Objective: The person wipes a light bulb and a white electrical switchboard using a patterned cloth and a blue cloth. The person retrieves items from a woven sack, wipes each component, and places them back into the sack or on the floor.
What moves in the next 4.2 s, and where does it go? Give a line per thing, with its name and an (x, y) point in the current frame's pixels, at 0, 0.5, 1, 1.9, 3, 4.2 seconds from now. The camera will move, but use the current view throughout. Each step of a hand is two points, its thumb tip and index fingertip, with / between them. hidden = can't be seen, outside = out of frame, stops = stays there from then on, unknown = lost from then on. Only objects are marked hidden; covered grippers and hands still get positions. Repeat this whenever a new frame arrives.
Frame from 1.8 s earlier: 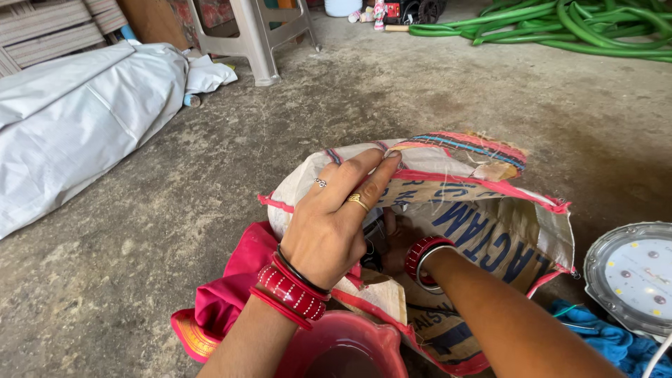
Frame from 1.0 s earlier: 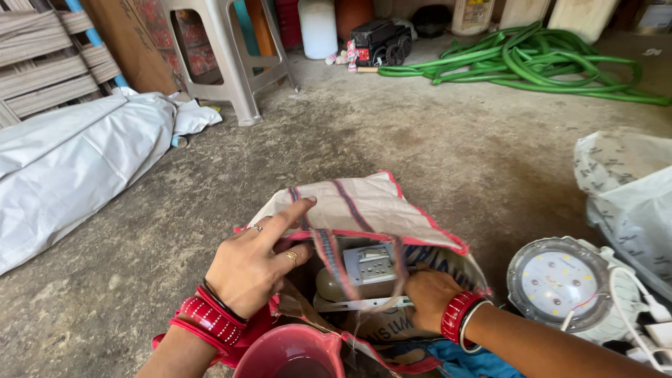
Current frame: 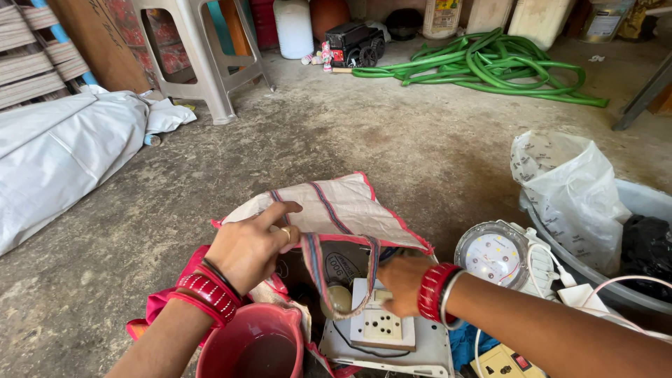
woven sack with red trim: (326, 242) (304, 232) (297, 232) (283, 218) (287, 223) (304, 238)
left hand: (274, 249)/(293, 237) (268, 240)/(290, 202) (273, 232)/(296, 205) (317, 241)/(317, 229) (313, 242)/(313, 229) (259, 276)/(288, 240)
right hand: (388, 305)/(375, 269) (339, 231)/(335, 224) (324, 248)/(320, 230) (321, 248)/(316, 232) (332, 237)/(324, 223) (343, 235)/(330, 226)

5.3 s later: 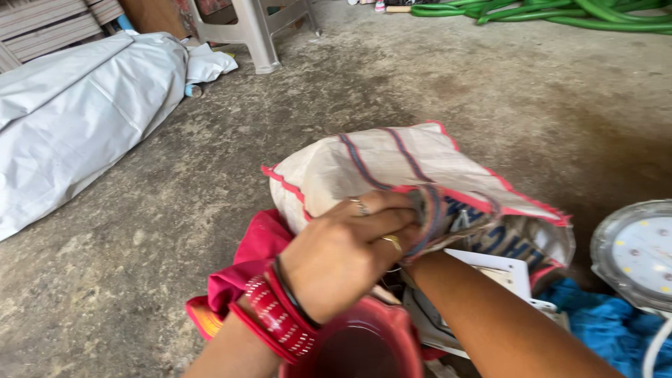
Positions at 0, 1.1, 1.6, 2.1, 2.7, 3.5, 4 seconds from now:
woven sack with red trim: (399, 194) (395, 191) (399, 189) (399, 184) (414, 213) stops
white metal fixture with light bulb: (441, 320) (441, 320) (441, 320) (487, 337) outside stops
grey patterned cloth: outside outside outside outside outside outside (584, 294)
left hand: (390, 258)/(408, 234) (383, 267)/(392, 246) (370, 267)/(411, 246) (370, 262)/(418, 232) (530, 346)/(524, 339) outside outside
right hand: (352, 227)/(347, 221) (353, 241)/(353, 226) (385, 258)/(380, 236) (442, 307)/(431, 286) (481, 291)/(476, 272) outside outside

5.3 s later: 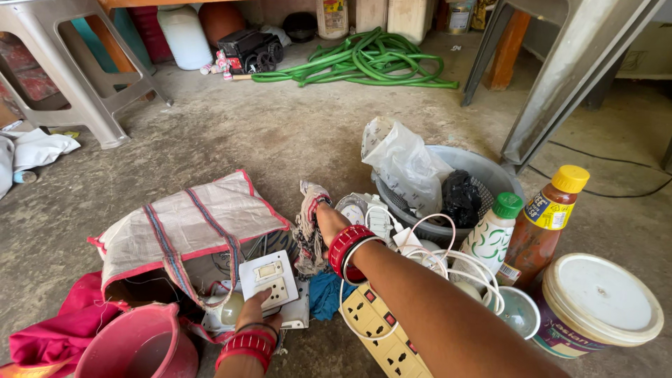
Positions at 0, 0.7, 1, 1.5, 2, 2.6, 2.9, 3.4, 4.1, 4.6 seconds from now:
white switchboard box: (268, 280) (273, 277) (272, 271) (274, 262) (293, 296) (303, 325) (315, 326) (313, 324) (320, 339) (330, 331)
white metal fixture with light bulb: (257, 313) (257, 313) (257, 313) (257, 313) (235, 306) (255, 302) stops
grey patterned cloth: (310, 226) (312, 225) (314, 222) (313, 224) (315, 222) (361, 261) (347, 287) (330, 296) (334, 301) (363, 253)
left hand: (267, 291)/(265, 293) (271, 281)/(276, 281) (263, 273)/(275, 274) (255, 263)/(263, 281) (265, 288)/(251, 292) (280, 298)/(287, 292) (296, 301)/(304, 291) (284, 290)/(293, 293) (296, 305)/(304, 312) (304, 303)/(311, 317)
right hand: (315, 201)/(314, 213) (320, 199)/(318, 208) (324, 198)/(321, 207) (327, 198)/(324, 204) (334, 193)/(329, 200) (385, 234)/(369, 241) (362, 260)/(357, 264) (348, 278)/(347, 273) (338, 320)/(350, 273) (371, 242)/(380, 238)

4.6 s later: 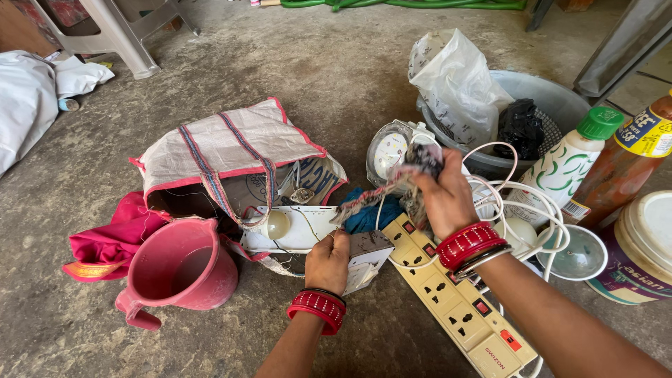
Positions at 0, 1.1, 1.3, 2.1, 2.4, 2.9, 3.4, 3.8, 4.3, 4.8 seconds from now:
white switchboard box: (364, 260) (362, 264) (363, 262) (352, 266) (357, 263) (356, 258) (353, 257) (350, 259) (351, 248) (360, 240)
grey patterned cloth: (412, 176) (372, 224) (386, 225) (350, 239) (364, 233) (374, 229) (365, 225) (389, 218) (356, 245) (357, 254)
left hand: (340, 231)/(345, 246) (343, 227)/(347, 241) (342, 228)/(345, 243) (324, 227)/(337, 251) (324, 227)/(340, 244) (318, 228)/(336, 248) (318, 223)/(336, 248) (308, 219)/(335, 232) (326, 216)/(337, 234) (343, 211)/(334, 231)
right hand: (418, 168)/(427, 165) (364, 227)/(371, 208) (381, 228)/(382, 211) (372, 264)/(345, 238) (389, 257)/(355, 228) (388, 246)/(359, 218) (386, 253)/(351, 219) (390, 220)/(376, 199) (376, 278)/(355, 244) (368, 266)/(351, 241)

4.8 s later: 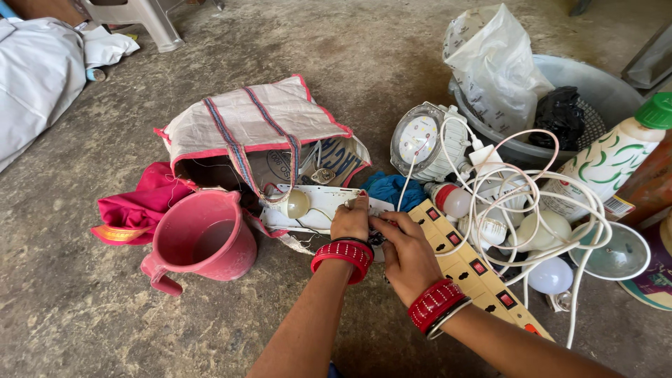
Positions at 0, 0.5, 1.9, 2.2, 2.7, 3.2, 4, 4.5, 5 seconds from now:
white switchboard box: (378, 223) (371, 227) (395, 232) (396, 230) (383, 226) (388, 224) (399, 239) (404, 244) (387, 230)
grey patterned cloth: (378, 233) (368, 219) (397, 221) (386, 209) (380, 221) (409, 224) (379, 209) (385, 201) (389, 214)
left hand: (362, 192)/(352, 213) (338, 192)/(370, 197) (370, 203)/(385, 212) (370, 207)/(380, 210) (366, 199)/(368, 210) (372, 200)/(375, 208) (382, 228)/(390, 219) (392, 228)/(395, 220) (371, 212)/(379, 209)
right hand: (389, 246)/(372, 220) (399, 256)/(367, 225) (422, 247)/(390, 225) (415, 213)/(385, 200) (412, 246)/(377, 225) (416, 230)/(400, 221) (388, 222)/(374, 200) (392, 191)/(397, 182) (404, 254)/(384, 219)

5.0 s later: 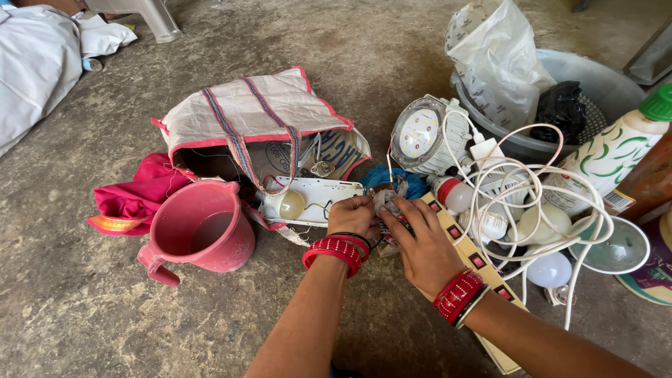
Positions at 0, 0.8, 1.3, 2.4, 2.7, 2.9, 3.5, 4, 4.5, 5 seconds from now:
white switchboard box: (386, 223) (389, 223) (388, 232) (392, 227) (385, 223) (385, 227) (372, 231) (367, 233) (376, 232) (373, 232)
grey patterned cloth: (388, 206) (394, 205) (387, 187) (416, 194) (413, 189) (402, 198) (387, 227) (379, 240) (392, 220) (384, 231)
left hand: (371, 204)/(379, 201) (373, 207)/(377, 204) (372, 215)/(381, 202) (389, 240)/(363, 208) (369, 211)/(357, 213) (369, 214)/(359, 212) (356, 213)/(351, 219) (353, 212)/(347, 221) stops
right hand: (403, 246)/(384, 210) (409, 225)/(386, 201) (395, 188)/(385, 170) (425, 201)/(411, 185) (422, 196)/(407, 180) (410, 206)/(391, 188) (405, 235)/(383, 215) (402, 253)/(377, 238) (408, 217)/(386, 209) (397, 230)/(379, 230)

